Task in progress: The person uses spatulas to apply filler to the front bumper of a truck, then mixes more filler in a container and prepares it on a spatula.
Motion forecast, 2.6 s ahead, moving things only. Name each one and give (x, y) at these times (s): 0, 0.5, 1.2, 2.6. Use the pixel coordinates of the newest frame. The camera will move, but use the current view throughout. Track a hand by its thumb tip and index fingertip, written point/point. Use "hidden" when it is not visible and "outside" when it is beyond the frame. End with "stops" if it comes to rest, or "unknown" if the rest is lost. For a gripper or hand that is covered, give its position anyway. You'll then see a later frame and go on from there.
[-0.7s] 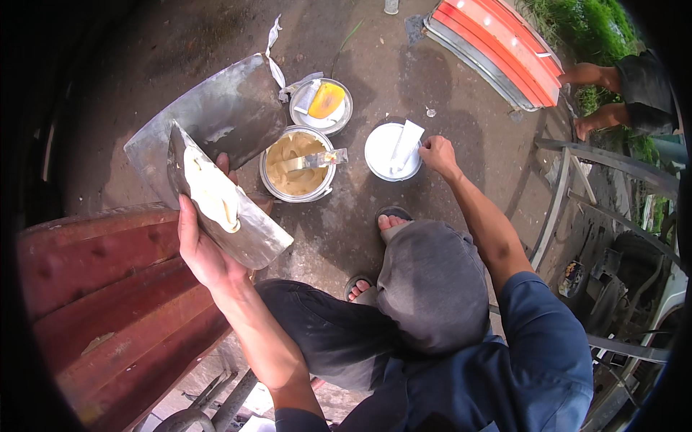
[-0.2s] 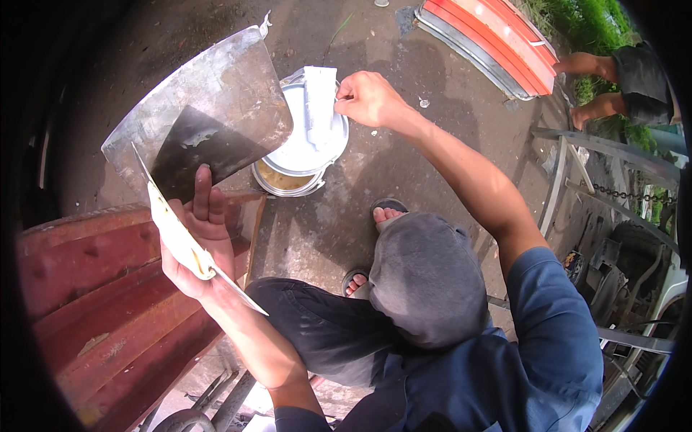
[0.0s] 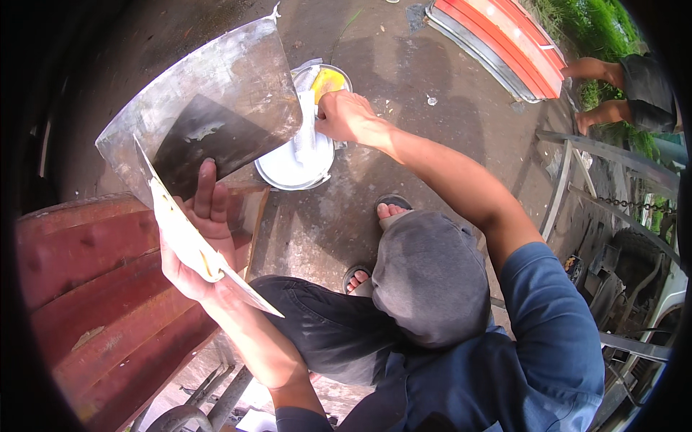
pair of metal spatulas with filler: (195, 162) (226, 156) (255, 136) (265, 135)
round white can lid: (294, 154) (313, 157) hidden hidden
white hardener tube: (306, 126) (289, 129) (392, 51) (385, 61)
left hand: (167, 232)/(167, 179) (183, 182)/(201, 162) (215, 150)/(233, 133) (228, 142)/(250, 135)
right hand: (324, 121)/(329, 117) (297, 141)/(308, 104) (359, 78)/(343, 74) (357, 72)/(352, 75)

